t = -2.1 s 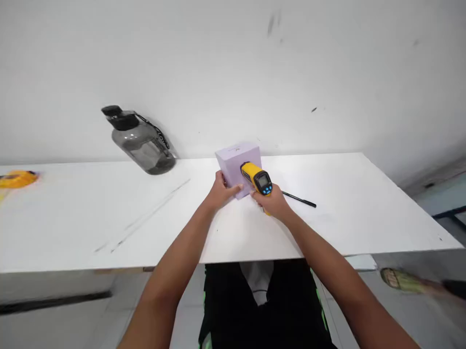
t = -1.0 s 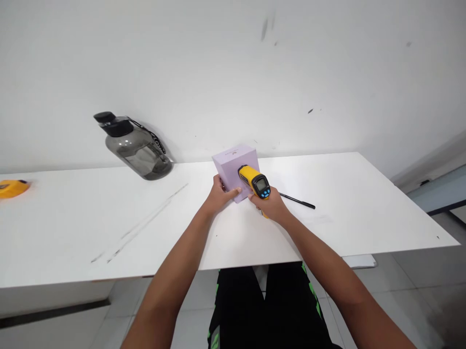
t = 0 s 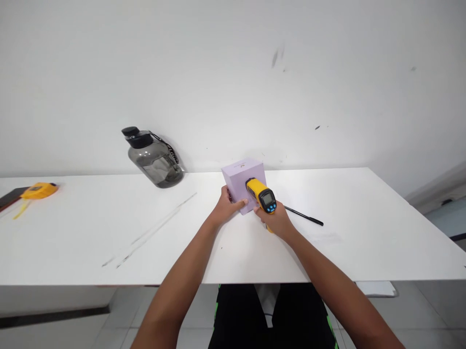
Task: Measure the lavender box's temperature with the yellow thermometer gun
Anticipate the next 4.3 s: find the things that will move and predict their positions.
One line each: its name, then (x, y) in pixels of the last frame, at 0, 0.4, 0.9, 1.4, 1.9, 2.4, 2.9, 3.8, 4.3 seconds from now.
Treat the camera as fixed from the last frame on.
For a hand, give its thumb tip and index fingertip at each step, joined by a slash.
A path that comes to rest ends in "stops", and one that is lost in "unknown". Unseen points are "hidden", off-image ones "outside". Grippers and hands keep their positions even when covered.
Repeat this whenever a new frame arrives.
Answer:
lavender box: (243, 183) (247, 182) (243, 184) (240, 182) (238, 180) (232, 176) (239, 176) (251, 177) (251, 177)
yellow thermometer gun: (261, 196) (265, 196) (260, 196) (265, 195) (271, 191) (278, 187) stops
left hand: (247, 199)/(234, 187) (246, 199)/(234, 187) (246, 198)/(234, 187) (239, 188)/(233, 185) (236, 184)/(232, 184) (241, 191)/(219, 180) unknown
right hand: (254, 207)/(257, 206) (253, 208)/(256, 208) (253, 207)/(256, 207) (254, 206)/(257, 204) (259, 200)/(263, 201) (266, 194)/(268, 196) (265, 194)/(268, 196) (267, 190)/(269, 188) (267, 195)/(271, 196)

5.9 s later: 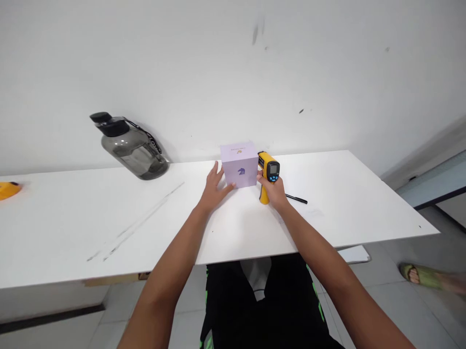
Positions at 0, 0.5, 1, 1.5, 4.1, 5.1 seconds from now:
lavender box: (232, 164) (226, 166) (228, 166) (228, 166) (230, 177) (231, 177)
yellow thermometer gun: (269, 169) (256, 175) (331, 167) (296, 185) (299, 160) (302, 157)
black pen: (293, 198) (293, 198) (293, 198) (268, 222) (276, 215) (276, 215)
white sheet of paper: (301, 205) (301, 205) (299, 210) (262, 235) (275, 226) (275, 226)
right hand: (257, 176)/(258, 173) (246, 184)/(247, 181) (310, 175)/(316, 169) (297, 198)/(298, 183) (294, 170)/(310, 158) (301, 170)/(311, 154)

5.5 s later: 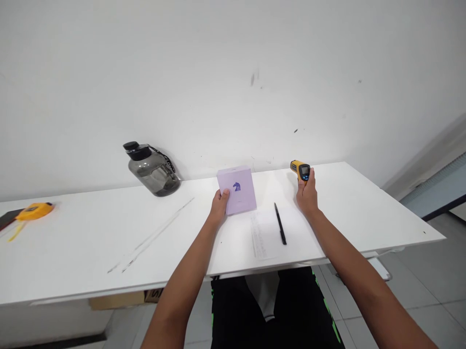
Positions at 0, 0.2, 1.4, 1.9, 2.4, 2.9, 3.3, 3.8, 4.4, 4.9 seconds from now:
yellow thermometer gun: (301, 171) (301, 171) (274, 182) (270, 183) (269, 184) (271, 185) (273, 184) (273, 183) (273, 183) (264, 190)
left hand: (227, 188)/(230, 187) (229, 189)/(229, 188) (275, 201)/(264, 179) (270, 203)/(265, 183) (268, 204)/(265, 185) (270, 206)/(267, 186) (273, 210)/(268, 186) (272, 211)/(266, 186) (272, 210)/(263, 184) (262, 196)/(251, 181)
right hand: (301, 181)/(311, 167) (301, 181)/(310, 167) (278, 195)/(285, 180) (275, 196)/(276, 180) (274, 197)/(271, 182) (274, 196)/(275, 179) (276, 196)/(281, 179) (276, 197)/(278, 179) (276, 197)/(278, 179) (271, 203)/(269, 187)

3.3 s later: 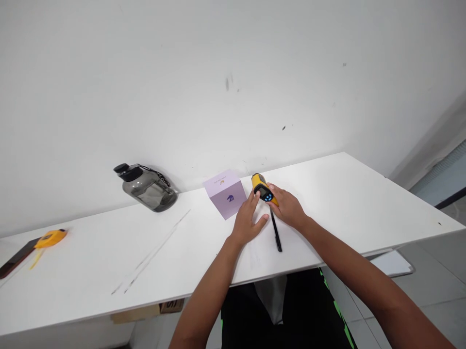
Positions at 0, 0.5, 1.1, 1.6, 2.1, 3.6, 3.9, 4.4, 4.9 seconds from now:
yellow thermometer gun: (263, 189) (263, 188) (263, 188) (255, 196) stops
left hand: (266, 216)/(258, 192) (264, 218)/(256, 192) (264, 217)/(253, 190) (253, 203)/(242, 188) (248, 205)/(249, 189) stops
right hand: (268, 201)/(269, 184) (268, 202)/(268, 183) (268, 202)/(268, 184) (265, 208)/(259, 193) stops

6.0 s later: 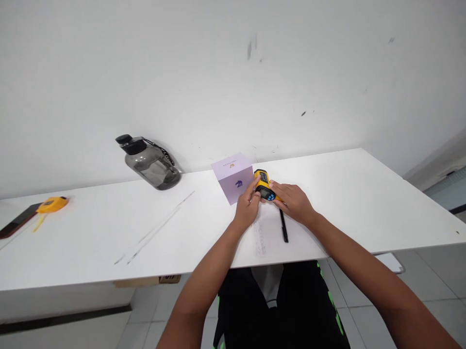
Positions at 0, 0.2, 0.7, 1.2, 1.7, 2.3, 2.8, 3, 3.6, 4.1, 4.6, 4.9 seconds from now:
left hand: (257, 193)/(260, 177) (257, 192)/(260, 177) (256, 196)/(259, 177) (256, 194)/(259, 177) (256, 196)/(258, 177) (256, 196)/(260, 177) (256, 195)/(259, 177) (256, 195)/(259, 177) (257, 196)/(259, 177) (257, 198)/(262, 178) (258, 199)/(267, 181) (261, 202)/(263, 177)

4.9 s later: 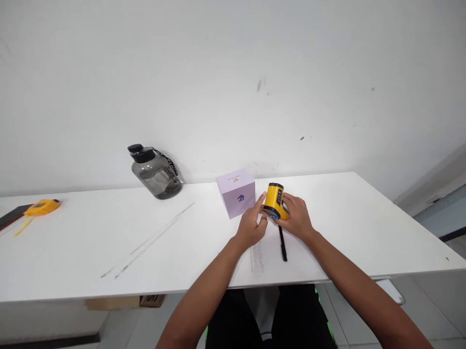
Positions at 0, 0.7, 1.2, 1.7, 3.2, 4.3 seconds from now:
left hand: (262, 218)/(265, 193) (262, 214)/(265, 197) (264, 213)/(267, 198) (266, 211)/(271, 205) (276, 228)/(270, 201) (278, 229)/(272, 203)
right hand: (270, 214)/(277, 198) (274, 212)/(281, 198) (272, 215)/(278, 201) (269, 225)/(270, 210) (266, 221)/(269, 204) (266, 223)/(267, 203)

